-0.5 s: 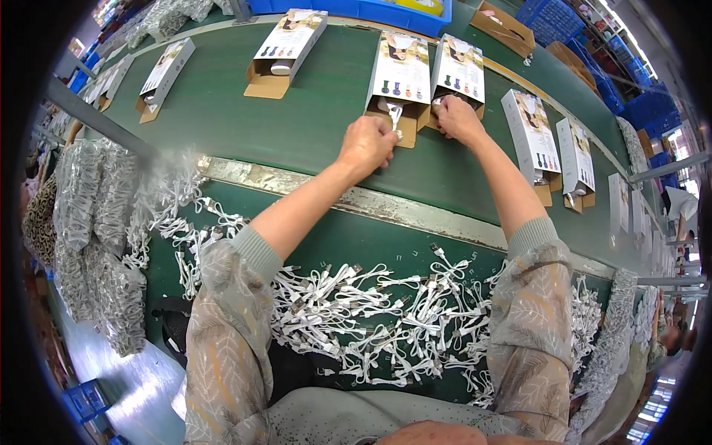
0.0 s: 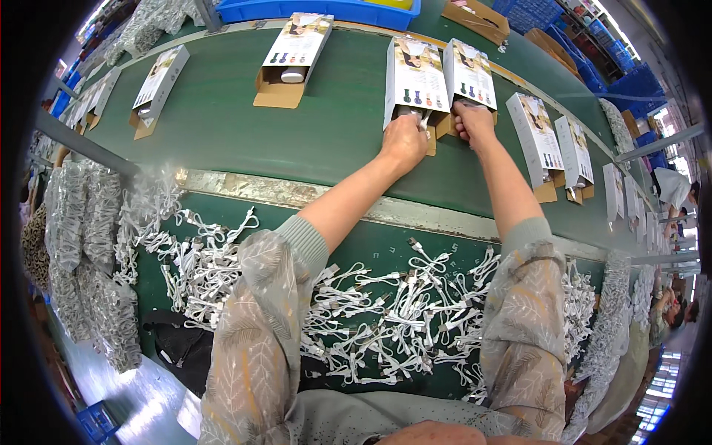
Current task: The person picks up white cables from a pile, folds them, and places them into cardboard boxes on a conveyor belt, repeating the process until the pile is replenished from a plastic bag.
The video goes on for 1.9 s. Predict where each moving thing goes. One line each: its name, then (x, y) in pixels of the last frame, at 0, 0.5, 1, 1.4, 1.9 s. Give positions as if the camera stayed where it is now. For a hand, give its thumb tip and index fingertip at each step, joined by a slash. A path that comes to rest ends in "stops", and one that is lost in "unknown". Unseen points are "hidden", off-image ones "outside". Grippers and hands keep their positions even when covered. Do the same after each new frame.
folded white cable: hidden hidden (380, 247) (335, 201) (272, 133)
folded white cable: hidden hidden (431, 260) (426, 165) hidden
left hand: (421, 134)/(416, 136) (411, 257)/(427, 241) (361, 248)/(358, 242) (320, 214)/(315, 210) (261, 145)/(257, 146)
right hand: (451, 104)/(453, 119) (452, 246)/(454, 234) (452, 270)/(452, 270) (438, 182)/(431, 189) (426, 126)/(424, 151)

